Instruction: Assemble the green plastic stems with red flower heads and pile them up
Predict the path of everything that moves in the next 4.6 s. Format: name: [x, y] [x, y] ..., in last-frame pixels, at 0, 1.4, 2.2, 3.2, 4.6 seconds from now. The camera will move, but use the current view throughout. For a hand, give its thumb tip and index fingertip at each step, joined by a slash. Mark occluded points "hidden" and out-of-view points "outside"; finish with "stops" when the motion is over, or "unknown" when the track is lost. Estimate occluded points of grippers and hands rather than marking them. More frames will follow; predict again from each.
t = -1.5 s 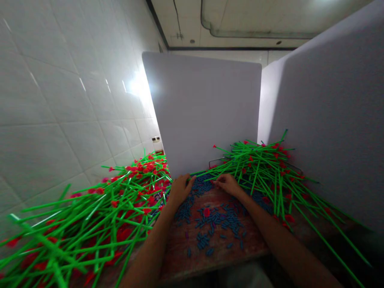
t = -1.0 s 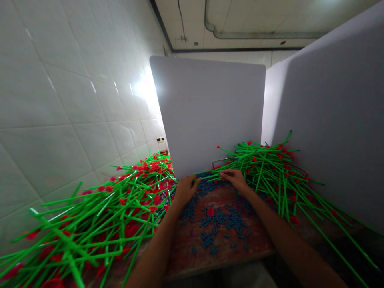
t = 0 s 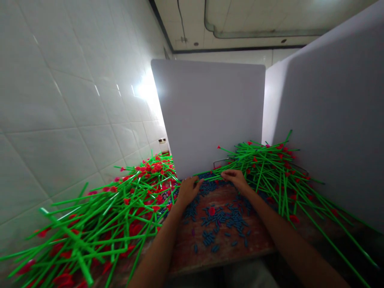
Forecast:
green plastic stem with red flower head: [200, 180] [198, 183] [194, 193] [194, 193] [209, 168]
left hand: [203, 182]/[200, 185] [210, 182]/[208, 184] [215, 190]/[218, 193] [213, 190]/[212, 195] [226, 200]/[229, 201]
right hand: [222, 176]/[222, 176] [222, 180]/[217, 178] [220, 189]/[218, 193] [216, 187]/[219, 194] [213, 179]/[212, 178]

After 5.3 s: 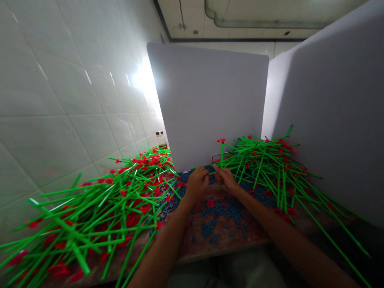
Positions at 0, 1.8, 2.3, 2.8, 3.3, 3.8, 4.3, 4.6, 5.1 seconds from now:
green plastic stem with red flower head: [222, 162] [210, 163] [237, 134] hidden hidden hidden hidden hidden hidden
left hand: [207, 176]/[210, 180] [192, 178]/[195, 173] [194, 179]/[194, 177] [195, 181]/[195, 182] [195, 182]/[194, 182] [197, 181]/[195, 182] [199, 173]/[196, 176] [194, 173]/[193, 174] [198, 173]/[197, 174]
right hand: [215, 166]/[222, 176] [208, 177]/[217, 186] [230, 145]/[223, 145] [212, 178]/[213, 180] [211, 180]/[212, 182] [211, 180]/[212, 182] [211, 179]/[210, 179] [207, 176]/[205, 173] [206, 179]/[205, 181]

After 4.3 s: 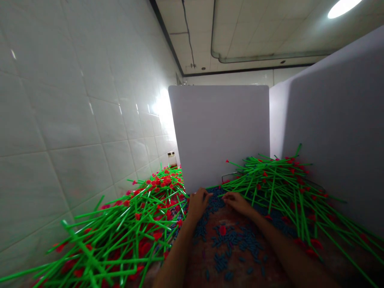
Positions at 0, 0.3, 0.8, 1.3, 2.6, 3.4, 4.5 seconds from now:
left hand: [211, 193]/[208, 196] [206, 193]/[205, 194] [211, 193]/[209, 195] [185, 199]/[188, 200] [219, 196]/[220, 195] [219, 197]/[221, 195] [217, 199]/[217, 201]
right hand: [223, 200]/[223, 200] [219, 196]/[217, 193] [219, 200]/[217, 202] [219, 202]/[218, 204] [225, 191]/[226, 198] [223, 194]/[224, 201] [223, 195]/[222, 203]

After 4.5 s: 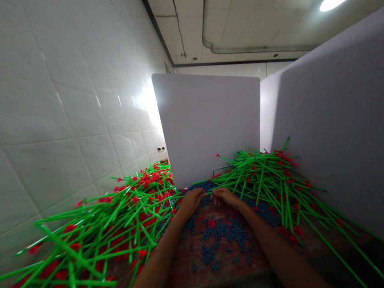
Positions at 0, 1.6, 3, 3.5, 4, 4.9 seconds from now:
green plastic stem with red flower head: [193, 197] [201, 180] [207, 202] [201, 197] [195, 193] [219, 171]
left hand: [206, 195]/[206, 197] [197, 185]/[200, 173] [210, 197]/[206, 191] unknown
right hand: [212, 191]/[211, 199] [211, 205]/[209, 201] unknown

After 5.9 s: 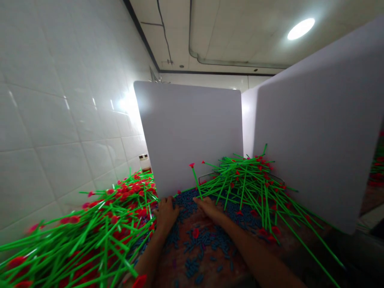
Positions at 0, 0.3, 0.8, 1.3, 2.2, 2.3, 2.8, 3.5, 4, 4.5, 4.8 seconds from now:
green plastic stem with red flower head: [197, 185] [196, 184] [225, 155] hidden hidden hidden hidden hidden hidden hidden hidden
green plastic stem with red flower head: hidden hidden hidden hidden [179, 197] [178, 198] [181, 193] [180, 210] [185, 202] stops
left hand: [176, 205]/[175, 203] [174, 203]/[174, 200] [178, 201]/[178, 201] [186, 201]/[186, 202] [174, 192]/[170, 193] [173, 192]/[168, 191] [184, 194]/[184, 194] [191, 204]/[189, 205] stops
right hand: [194, 198]/[202, 209] [194, 197]/[198, 206] [222, 160]/[211, 163] [202, 193]/[201, 196] [197, 201]/[196, 200] [194, 209]/[193, 206] [203, 207]/[202, 205] [201, 206]/[202, 205] [207, 192]/[207, 194] [207, 194]/[206, 196] [206, 195]/[206, 199]

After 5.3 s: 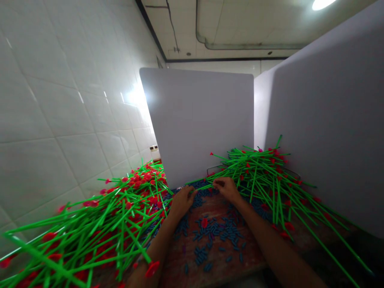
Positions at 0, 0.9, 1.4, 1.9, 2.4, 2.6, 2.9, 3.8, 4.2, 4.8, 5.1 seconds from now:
green plastic stem with red flower head: [193, 190] [192, 190] [188, 183] [219, 171] [220, 170] [219, 171] [216, 172] [235, 170] [239, 155] [215, 173] [214, 173]
left hand: [197, 191]/[195, 193] [196, 191]/[195, 192] [202, 192]/[210, 185] [197, 188]/[200, 186] [198, 189]/[201, 188] [197, 189]/[201, 188] [197, 189]/[200, 188] [219, 205]/[214, 194] [203, 195]/[202, 196] [197, 194]/[197, 194] [198, 196]/[196, 194]
right hand: [214, 185]/[213, 187] [212, 187]/[212, 191] [202, 192]/[200, 188] [213, 179]/[219, 190] [212, 183]/[219, 192] [213, 183]/[219, 192] [212, 183]/[218, 193] [222, 174]/[230, 185] [225, 155]/[228, 172] [208, 184]/[214, 194] [203, 190]/[210, 198]

